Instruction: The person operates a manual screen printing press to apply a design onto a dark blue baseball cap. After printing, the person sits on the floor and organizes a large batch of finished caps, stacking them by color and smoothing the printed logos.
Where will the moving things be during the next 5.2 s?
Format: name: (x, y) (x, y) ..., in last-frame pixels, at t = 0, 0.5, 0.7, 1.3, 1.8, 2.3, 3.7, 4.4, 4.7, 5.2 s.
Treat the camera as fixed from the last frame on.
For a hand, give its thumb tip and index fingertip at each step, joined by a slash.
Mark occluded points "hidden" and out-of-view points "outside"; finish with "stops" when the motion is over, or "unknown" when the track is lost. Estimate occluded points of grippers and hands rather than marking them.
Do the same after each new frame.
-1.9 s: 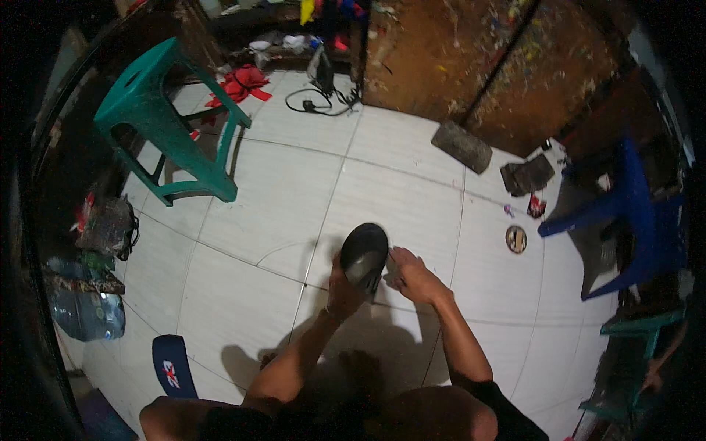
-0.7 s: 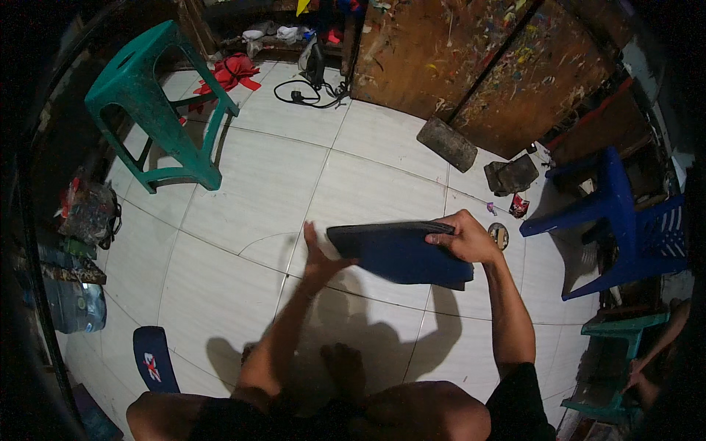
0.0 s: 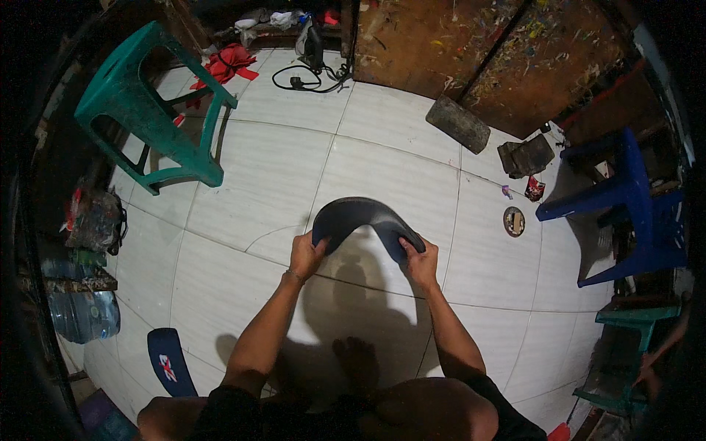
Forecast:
stack of grey and navy cap panels: (366, 215) (364, 216) (382, 203) (284, 203) (276, 240) (171, 349) (186, 360) (187, 361) (163, 372) (147, 376)
left hand: (327, 244)/(324, 232) (332, 237)/(330, 221) (340, 228)/(337, 219) (281, 233)/(293, 226) (262, 268)/(267, 264) (150, 366)/(164, 367) (198, 383)/(207, 390) (192, 381)/(200, 383) (160, 385)/(157, 389) (137, 379)/(136, 376)
right hand: (403, 241)/(403, 239) (401, 239)/(402, 241) (411, 231)/(420, 231) (297, 253)/(299, 247) (273, 210)/(259, 180) (177, 316)/(183, 308) (170, 339)/(169, 323) (180, 341)/(180, 331) (165, 353)/(161, 345) (142, 359)/(140, 355)

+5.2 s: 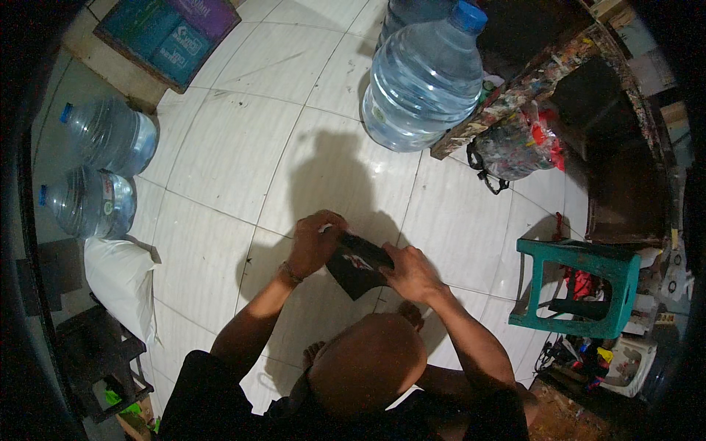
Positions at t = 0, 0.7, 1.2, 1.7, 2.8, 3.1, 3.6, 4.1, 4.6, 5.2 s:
stack of grey and navy cap panels: (357, 265) (411, 256) (464, 254) (560, 329) hidden hidden (627, 28) (597, 72) (603, 59) (599, 57)
left hand: (340, 227)/(343, 225) (228, 240)/(232, 240) (200, 255)/(206, 264) (173, 310)/(161, 299) unknown
right hand: (386, 267)/(387, 255) (441, 265)/(434, 253) (499, 272)/(492, 253) (580, 355)/(576, 343) unknown

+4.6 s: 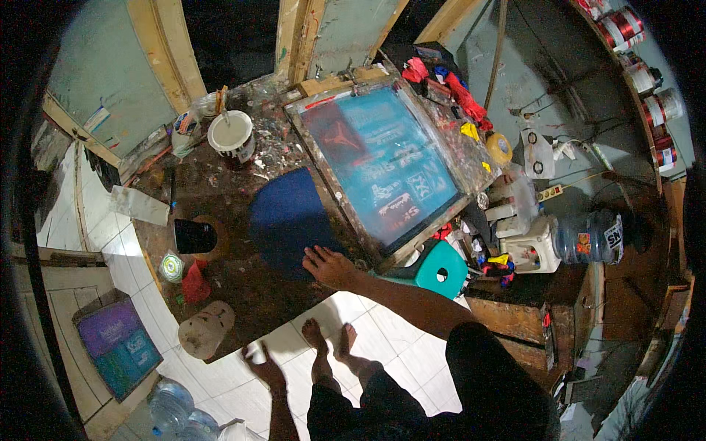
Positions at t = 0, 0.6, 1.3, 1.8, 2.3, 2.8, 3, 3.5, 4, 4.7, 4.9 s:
stack of grey and navy cap panels: (291, 223) (289, 223) (289, 230) (285, 241) (282, 241) (283, 238) (280, 250) (268, 247) stops
left hand: (265, 344)/(245, 341) (259, 241)/(258, 235) (263, 249)/(257, 247) (261, 257)/(248, 261) (264, 262)/(243, 261) (262, 258)/(246, 271) (256, 269)/(238, 280) (275, 274)/(260, 275) (499, 210)/(496, 207) (530, 273)/(531, 268) unknown
right hand: (315, 271)/(306, 260) (315, 272)/(309, 257) (316, 286)/(312, 259) (318, 257)/(329, 231) (319, 267)/(330, 236) (321, 268)/(325, 231) (321, 277)/(322, 242) (371, 218)/(360, 214) (433, 176)/(425, 171) (512, 264)/(500, 264) (526, 244)/(513, 247)

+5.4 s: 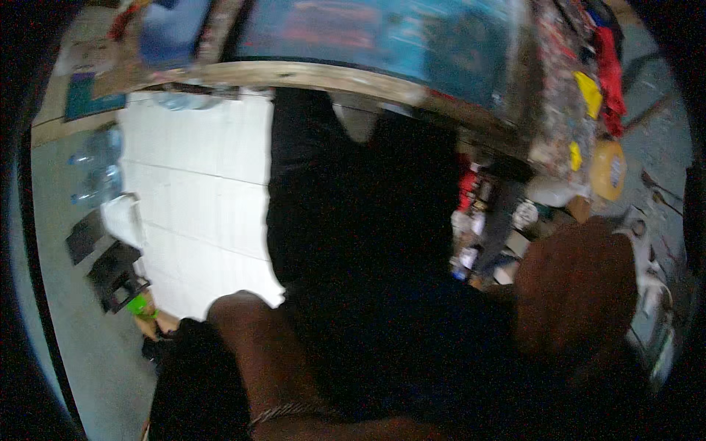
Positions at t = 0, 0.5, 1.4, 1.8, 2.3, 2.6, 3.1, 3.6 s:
small reddish wooden squeegee: hidden hidden hidden hidden (536, 6) outside outside (419, 87)
right hand: (519, 300)/(482, 263) (471, 368)/(441, 339) (515, 80)/(517, 65) (534, 1)/outside outside outside outside (437, 109)/(427, 74)

